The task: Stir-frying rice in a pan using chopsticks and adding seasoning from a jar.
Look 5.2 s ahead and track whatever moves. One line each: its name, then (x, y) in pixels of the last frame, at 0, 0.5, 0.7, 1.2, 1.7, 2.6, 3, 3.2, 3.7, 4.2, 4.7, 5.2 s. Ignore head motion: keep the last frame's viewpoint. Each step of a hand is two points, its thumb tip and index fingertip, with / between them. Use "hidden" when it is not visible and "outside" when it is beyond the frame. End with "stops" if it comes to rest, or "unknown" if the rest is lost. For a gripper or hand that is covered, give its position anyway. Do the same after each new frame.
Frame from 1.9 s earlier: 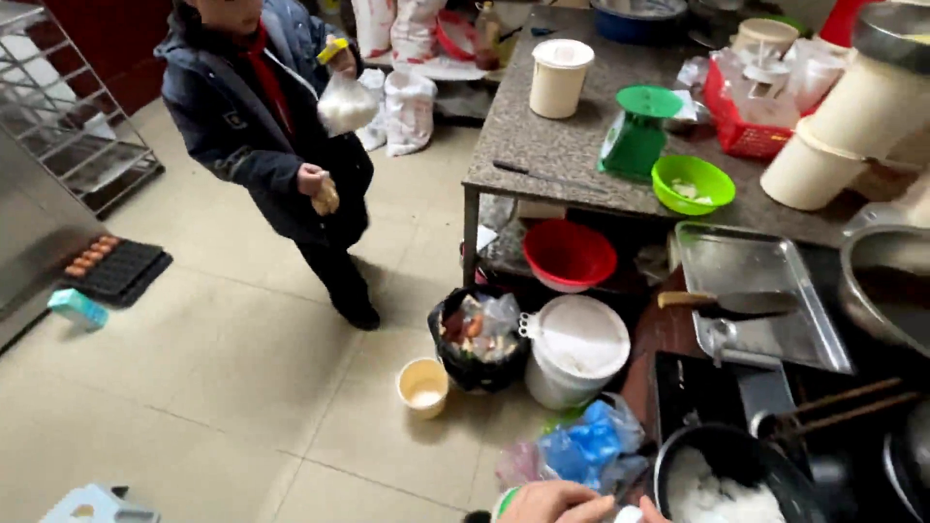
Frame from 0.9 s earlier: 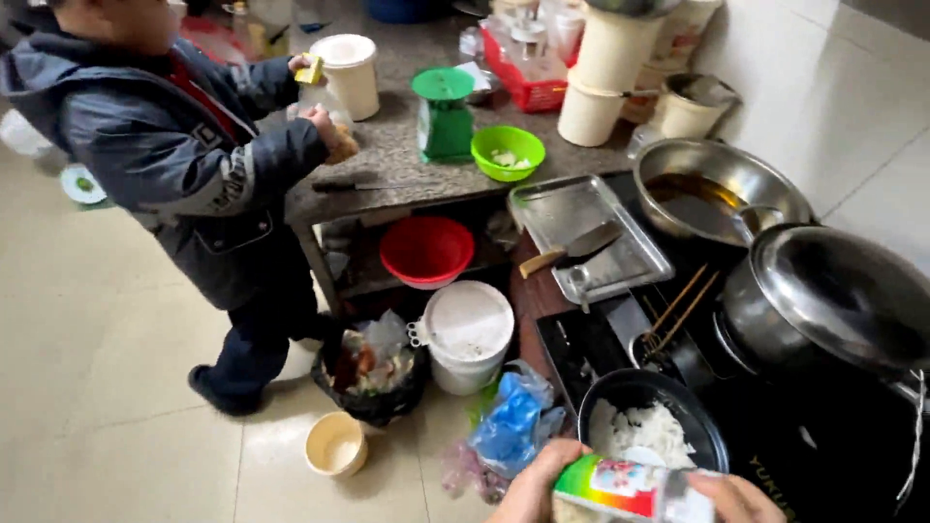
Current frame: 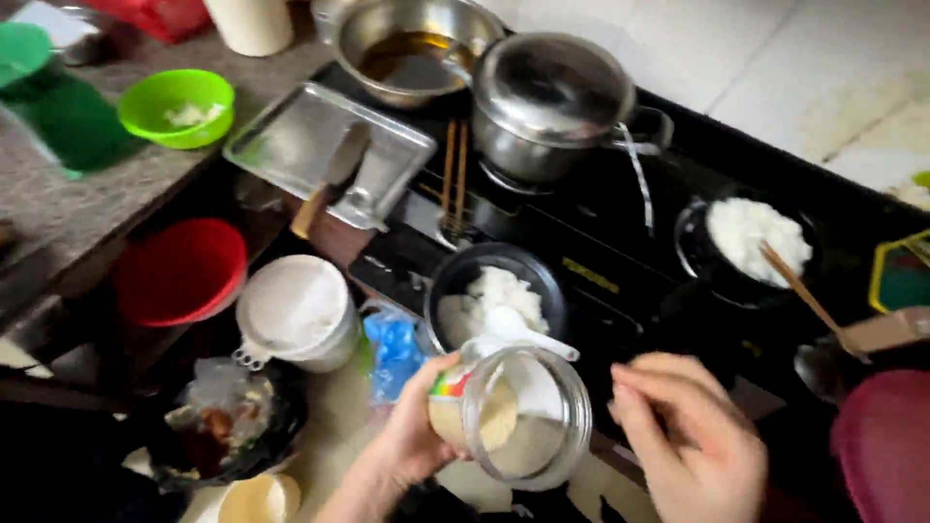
clear seasoning jar with colorful label: (509, 414) (679, 406) (697, 395) (673, 341) (639, 300) (609, 305) (610, 309) (607, 309) (590, 312) (591, 312) (661, 308) (625, 298)
small white plastic spoon: (491, 389) (703, 404) (773, 397) (742, 346) (840, 257) (853, 208) (895, 226) (891, 224) (900, 216) (894, 208) (720, 297) (779, 252)
left hand: (456, 356)/(485, 394) (628, 352)/(650, 375) (643, 348)/(666, 371) (622, 297)/(638, 319) (594, 279)/(614, 297) (571, 289)/(589, 300) (573, 293)/(588, 303) (568, 292)/(587, 304) (553, 293)/(570, 311) (554, 297)/(571, 310) (611, 275)/(623, 292) (581, 281)/(600, 291)
right hand: (624, 386)/(617, 372) (732, 425)/(717, 386) (794, 405)/(793, 393) (783, 344)/(762, 351) (909, 264)/(882, 272) (904, 211)/(881, 223) outside/(926, 245) outside/(925, 238) outside outside (742, 295)/(735, 312) (853, 254)/(828, 266)

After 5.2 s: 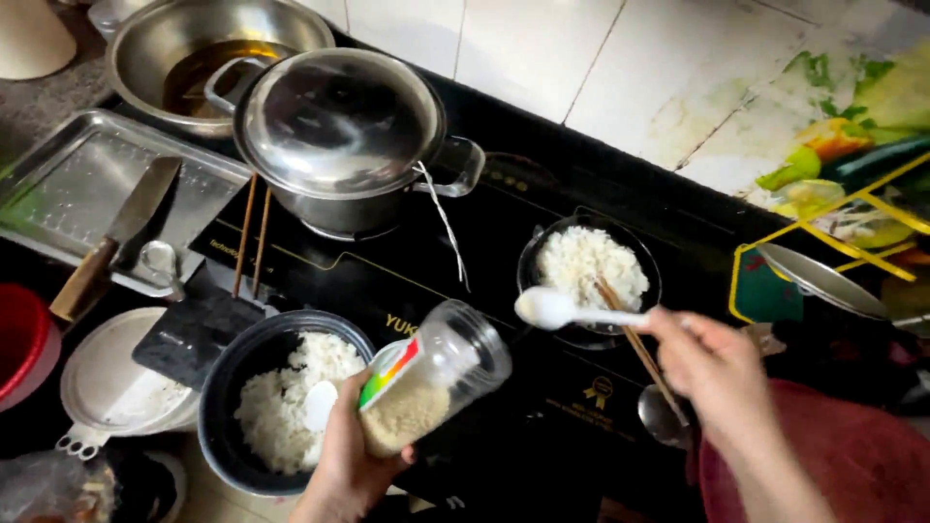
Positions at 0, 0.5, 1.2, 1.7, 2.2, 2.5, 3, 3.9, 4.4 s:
clear seasoning jar with colorful label: (432, 378) (411, 379) (414, 381) (416, 382) (427, 388) (454, 399) (433, 388) (482, 449) (440, 498)
white jar lid with yellow-green sticker: (389, 353) (389, 353) (389, 353) (389, 353) (389, 353) (389, 353) (389, 353) (389, 353) (540, 360)
small white plastic spoon: (589, 314) (668, 269) (638, 239) (676, 253) (662, 284) (521, 372) (577, 331) (509, 419) (478, 467)
left hand: (373, 368)/(406, 370) (353, 372)/(382, 373) (358, 374)/(385, 374) (361, 374)/(388, 376) (368, 373)/(402, 381) (387, 370)/(417, 380) (371, 374)/(403, 381) (428, 402)/(471, 433) (379, 481)/(423, 483)
right hand: (657, 317)/(637, 328) (704, 271)/(690, 281) (673, 240)/(663, 251) (720, 264)/(707, 270) (720, 296)/(700, 296) (552, 374)/(546, 374) (639, 328)/(621, 342) (606, 497)/(543, 356) (536, 279)/(492, 313)

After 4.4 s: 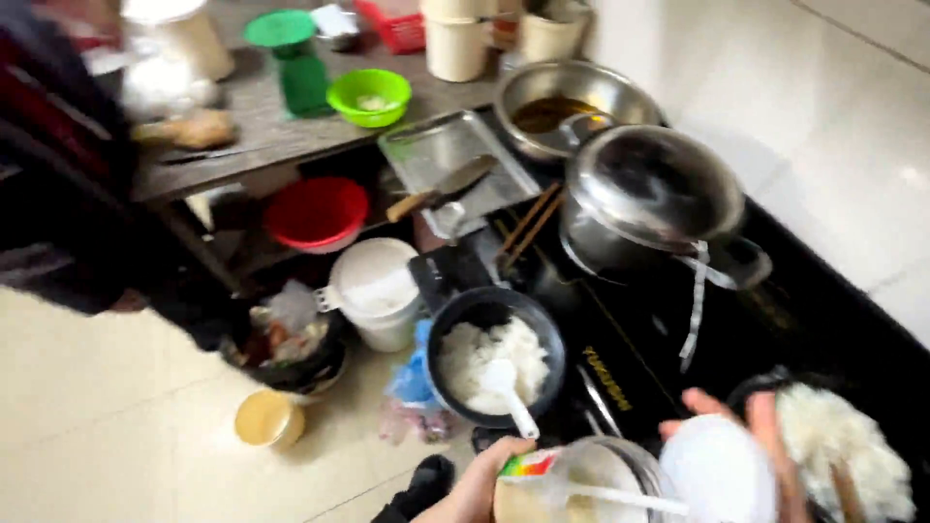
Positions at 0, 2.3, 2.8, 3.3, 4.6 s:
clear seasoning jar with colorful label: (578, 487) hidden hidden (448, 249) (448, 249)
white jar lid with yellow-green sticker: (716, 472) hidden hidden (446, 231) (446, 231)
small black frying pan with rice: (828, 450) (828, 450) (828, 450) (828, 450) (806, 454)

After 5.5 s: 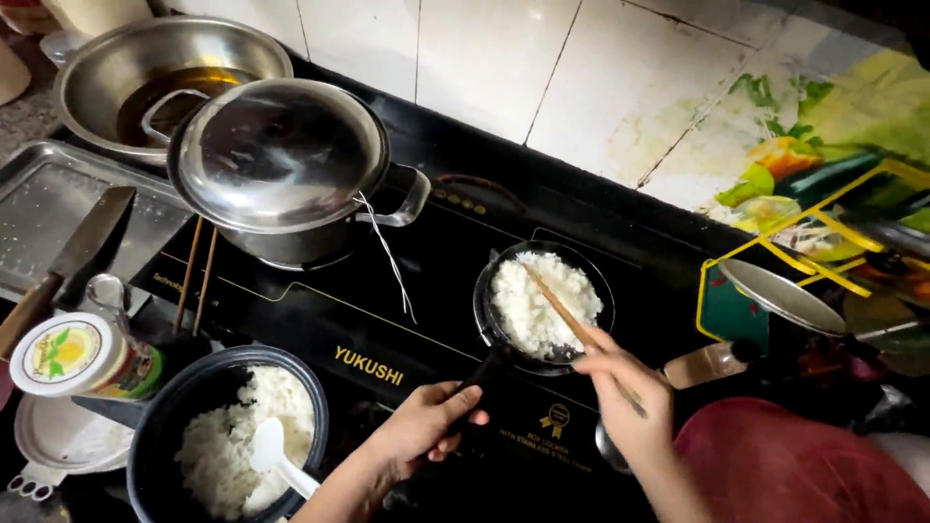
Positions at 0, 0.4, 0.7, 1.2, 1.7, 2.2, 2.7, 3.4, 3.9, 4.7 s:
pair of wooden chopsticks: (584, 338) (596, 361) (605, 373) (593, 325) (623, 378) (582, 342) (601, 352) (651, 367) (608, 341) (612, 372)
left hand: (478, 388)/(477, 406) (477, 388)/(481, 396) (476, 388)/(481, 394) (476, 387)/(477, 395) (476, 385)/(477, 395) (474, 386)/(476, 396) (472, 385)/(480, 387) (474, 387)/(478, 392) (470, 386)/(477, 387) (471, 386)/(480, 383)
right hand: (587, 361)/(576, 372) (611, 388)/(597, 401) (613, 387)/(602, 401) (596, 345)/(583, 352) (620, 390)/(605, 396) (581, 361)/(560, 370) (599, 375)/(578, 373) (660, 370)/(647, 364) (617, 362)/(604, 376) (622, 389)/(602, 393)

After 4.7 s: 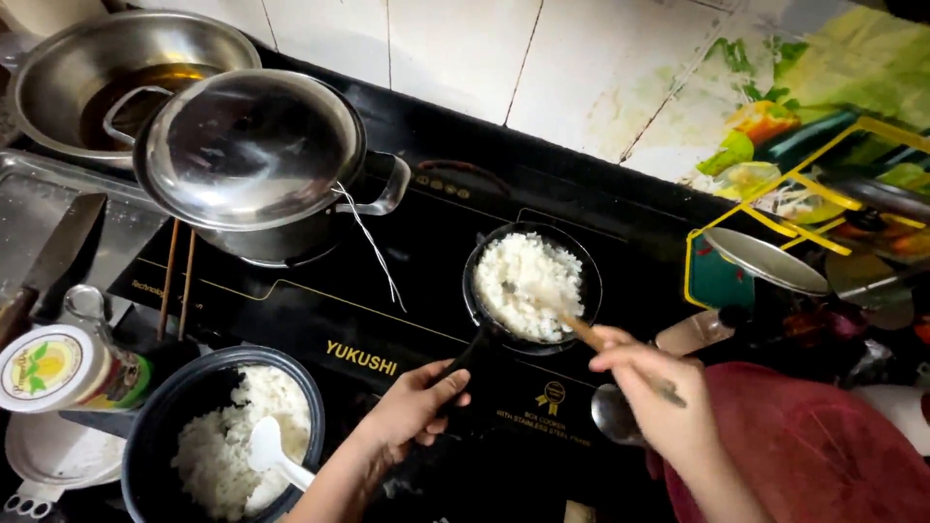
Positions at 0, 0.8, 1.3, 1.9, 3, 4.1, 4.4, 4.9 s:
pair of wooden chopsticks: (603, 347) (563, 298) (569, 285) (598, 297) (570, 300) (608, 285) (611, 301) (659, 293)
right hand: (614, 364)/(594, 369) (557, 303)/(548, 316) (569, 284)/(547, 281) (589, 292)/(592, 285) (554, 294)/(568, 304) (594, 280)/(610, 288) (591, 295)/(608, 307) (658, 272)/(674, 289)

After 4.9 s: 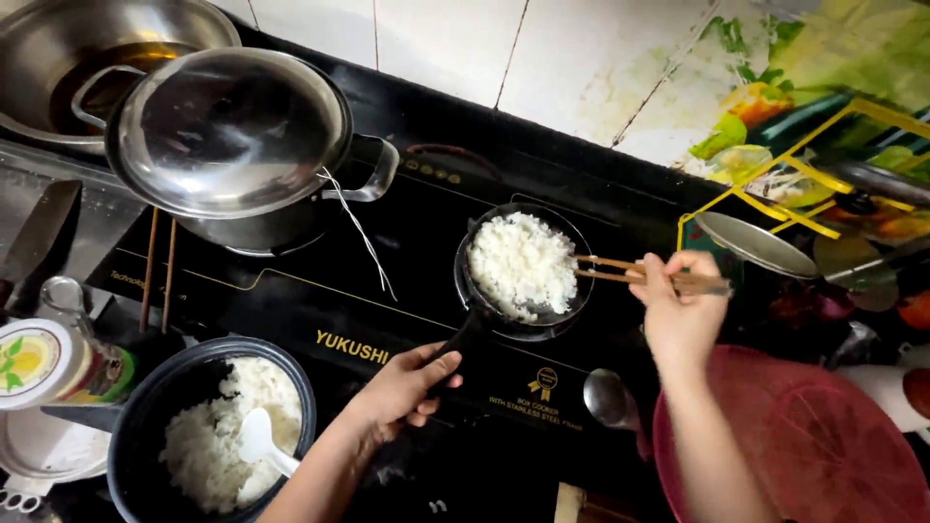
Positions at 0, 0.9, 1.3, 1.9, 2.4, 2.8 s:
pair of wooden chopsticks: (651, 276) (609, 274) (603, 263) (619, 265) (645, 297) (625, 292)
right hand: (651, 256)/(666, 272) (605, 262)/(621, 275) (588, 253)/(607, 264) (615, 246)/(637, 257) (650, 277)/(671, 285) (626, 273)/(645, 291)

